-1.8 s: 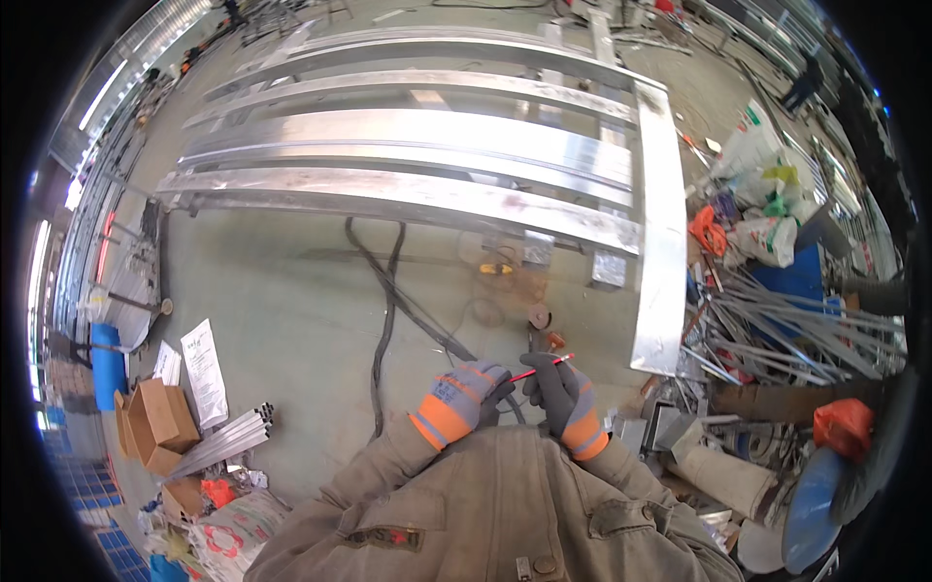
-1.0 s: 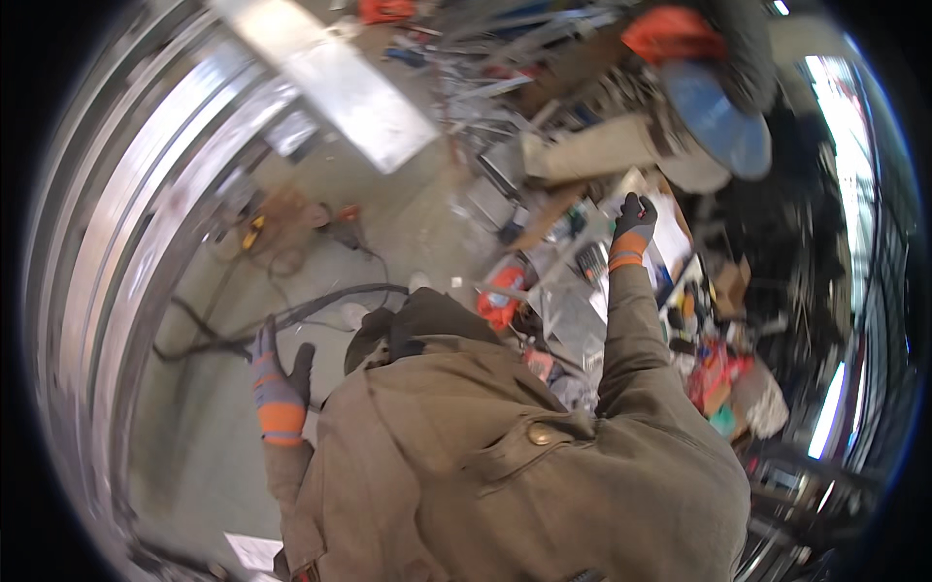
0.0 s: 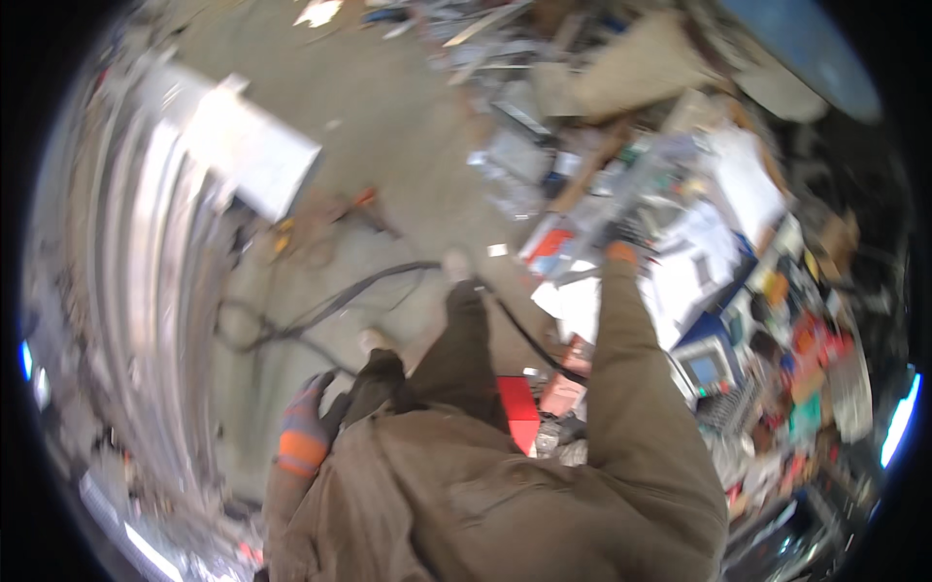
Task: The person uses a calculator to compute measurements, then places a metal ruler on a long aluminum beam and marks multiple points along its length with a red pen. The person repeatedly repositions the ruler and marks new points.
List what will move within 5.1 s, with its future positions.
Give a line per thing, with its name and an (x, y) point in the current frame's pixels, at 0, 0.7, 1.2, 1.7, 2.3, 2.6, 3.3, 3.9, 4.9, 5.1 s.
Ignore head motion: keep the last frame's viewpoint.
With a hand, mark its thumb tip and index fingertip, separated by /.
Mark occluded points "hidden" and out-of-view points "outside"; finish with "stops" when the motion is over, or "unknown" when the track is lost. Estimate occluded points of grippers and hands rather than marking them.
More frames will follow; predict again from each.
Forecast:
red pencil: hidden hidden (222, 438) (246, 503) (212, 501) (208, 498) (198, 500) (190, 485) stops
black calculator: (631, 231) (598, 203) (209, 454) (239, 531) (220, 541) (224, 542) (211, 543) (194, 529) (182, 518) (183, 518)
left hand: (344, 399)/(332, 374) (351, 395)/(327, 369) (226, 452)/(216, 429) (255, 529)/(248, 508) (227, 530)/(235, 529) (243, 548)/(236, 534) (220, 540)/(222, 537) (203, 529)/(206, 526) (190, 522)/(192, 513) (191, 520)/(193, 513)
right hand: (628, 243)/(658, 248) (578, 208)/(615, 184) (244, 455)/(203, 427) (259, 519)/(243, 497) (222, 509)/(212, 502) (212, 504)/(213, 503) (200, 503)/(199, 502) (189, 485)/(187, 484) stops

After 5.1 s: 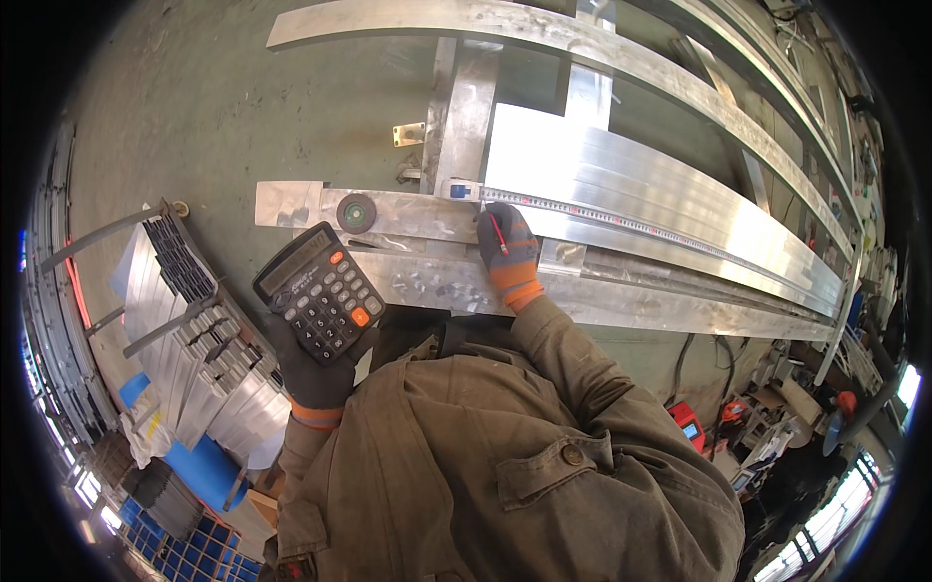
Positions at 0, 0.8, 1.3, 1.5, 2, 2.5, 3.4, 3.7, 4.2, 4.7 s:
red pencil: (498, 233) (510, 235) (503, 235) (497, 234) (507, 234) (513, 235) (517, 233) (518, 233) (526, 239) (532, 276)
black calculator: (320, 292) (325, 293) (328, 297) (328, 299) (329, 298) (332, 296) (332, 294) (332, 294) (338, 293) (373, 287)
left hand: (329, 328)/(309, 284) (272, 314)/(310, 279) (335, 331)/(317, 285) (332, 339)/(312, 287) (330, 341)/(313, 289) (334, 335)/(314, 285) (333, 333)/(313, 280) (311, 321)/(314, 279) (339, 339)/(323, 284) (301, 304)/(373, 264)
right hand: (483, 219)/(486, 214) (496, 218)/(501, 212) (488, 222)/(492, 214) (482, 221)/(485, 215) (492, 221)/(496, 214) (498, 220)/(504, 211) (502, 219)/(508, 212) (503, 221)/(508, 212) (509, 224)/(512, 219) (493, 276)/(494, 238)

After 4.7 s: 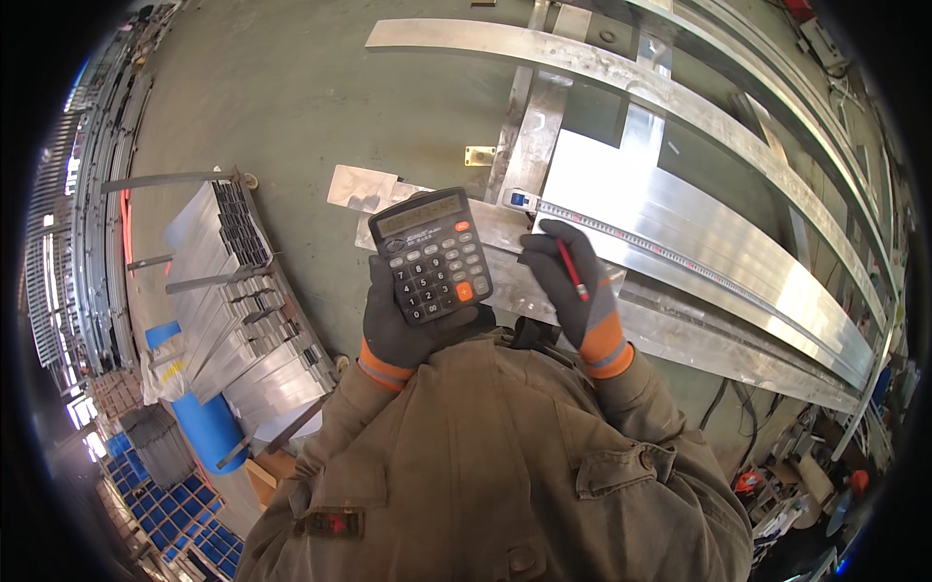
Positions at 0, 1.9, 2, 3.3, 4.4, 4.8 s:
red pencil: (571, 269) (551, 279) (549, 278) (532, 277) (504, 352) (502, 357)
black calculator: (431, 256) (444, 295) (444, 295) (462, 291) (457, 283) (455, 282)
left hand: (365, 254)/(435, 239) (377, 296)/(451, 270) (378, 295)/(452, 270) (402, 289)/(471, 278) (392, 288)/(463, 265) (389, 287)/(460, 267)
right hand: (537, 263)/(543, 232) (505, 291)/(513, 251) (504, 293)/(511, 253) (490, 286)/(501, 246) (488, 367)/(465, 347) (487, 372)/(462, 351)

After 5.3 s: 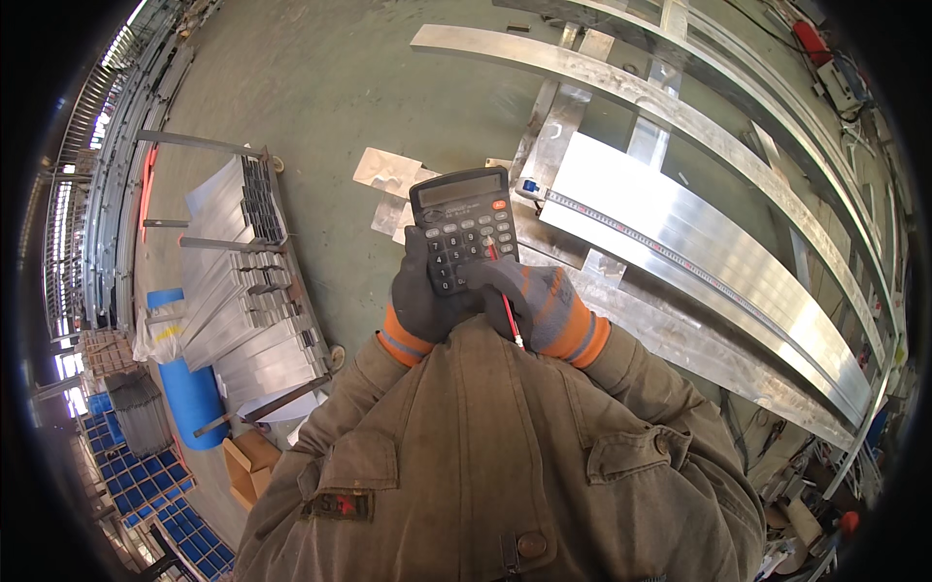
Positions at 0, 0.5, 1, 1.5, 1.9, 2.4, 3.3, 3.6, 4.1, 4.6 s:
red pencil: (505, 295) (550, 291) (555, 277) (561, 264) (554, 255) (529, 280) (500, 299) (493, 294) (527, 292) (528, 274)
left hand: (403, 223)/(471, 221) (413, 233)/(462, 216) (401, 225)/(466, 219) (422, 232)/(469, 218) (416, 224)/(471, 220) (418, 223)/(480, 227) (408, 230)/(467, 231) (416, 231)/(470, 237) (419, 224)/(477, 232) (431, 229)/(473, 228)
right hand: (490, 310)/(469, 277) (528, 292)/(514, 265) (529, 277)/(518, 248) (527, 270)/(528, 234) (536, 248)/(522, 220) (509, 282)/(493, 248) (495, 308)/(466, 273) (487, 311)/(459, 277) (503, 290)/(492, 264) (509, 280)/(501, 245)

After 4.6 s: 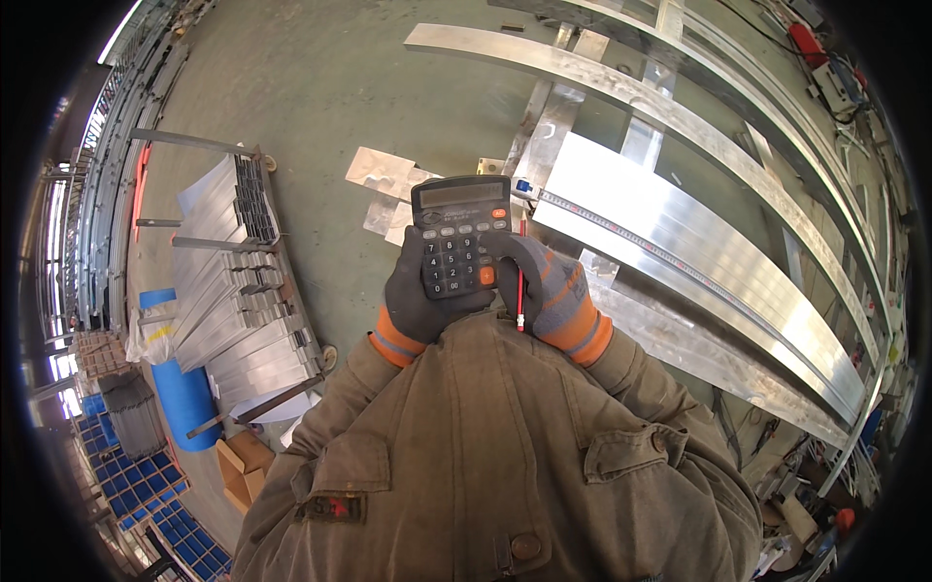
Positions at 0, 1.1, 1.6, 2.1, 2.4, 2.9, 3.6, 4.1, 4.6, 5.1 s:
red pencil: (521, 274) (500, 296) (553, 259) (544, 262) (539, 264) (537, 266) (564, 313) (646, 443) (697, 496) (723, 535)
black calculator: (462, 237) (461, 235) (450, 234) (453, 237) (452, 238) (452, 238) (492, 265) (605, 391) (697, 464) (742, 509)
left hand: (424, 229)/(466, 228) (407, 228)/(469, 225) (398, 226)/(459, 218) (402, 230)/(458, 221) (398, 231)/(456, 222) (404, 233)/(454, 225) (448, 247)/(493, 250) (593, 354)/(617, 380) (711, 442)/(707, 455) (762, 494)/(746, 505)
right hand: (503, 280)/(494, 244) (486, 312)/(463, 284) (510, 261)/(526, 233) (510, 260)/(520, 238) (510, 260)/(516, 240) (510, 259)/(515, 245) (546, 301)/(555, 273) (648, 423)/(659, 403) (709, 484)/(713, 470) (738, 525)/(739, 514)

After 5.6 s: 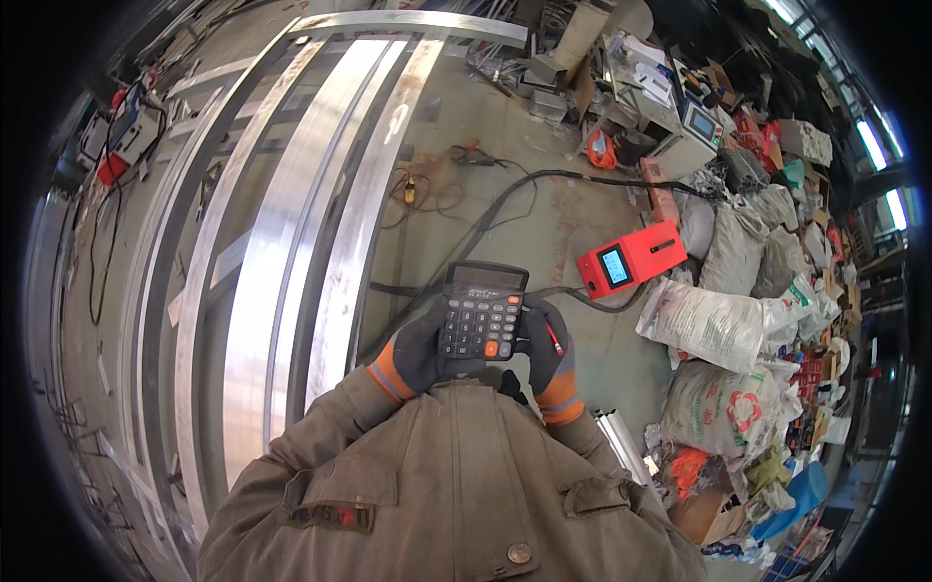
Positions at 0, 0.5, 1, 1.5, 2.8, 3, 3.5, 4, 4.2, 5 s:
red pencil: (553, 336) (535, 173) (520, 75) (490, 27) (379, 26) (378, 28) (387, 15) (380, 19) (376, 27) (373, 29)
black calculator: (482, 311) (472, 160) (475, 82) (438, 38) (339, 44) (345, 41) (350, 40) (342, 40) (340, 41) (331, 47)
left hand: (438, 297)/(480, 305) (437, 150)/(467, 156) (444, 78)/(466, 81) (413, 37)/(436, 38) (322, 56)/(339, 49) (330, 52)/(346, 46) (337, 48)/(345, 45) (328, 49)/(340, 45) (324, 49)/(337, 46) (319, 56)/(330, 54)
right hand: (526, 321)/(518, 306) (512, 167)/(503, 158) (503, 72)/(495, 71) (471, 27)/(467, 26) (375, 34)/(359, 31) (378, 33)/(361, 30) (384, 24)/(367, 19) (380, 26)/(363, 22) (378, 33)/(360, 30) (370, 38)/(352, 33)

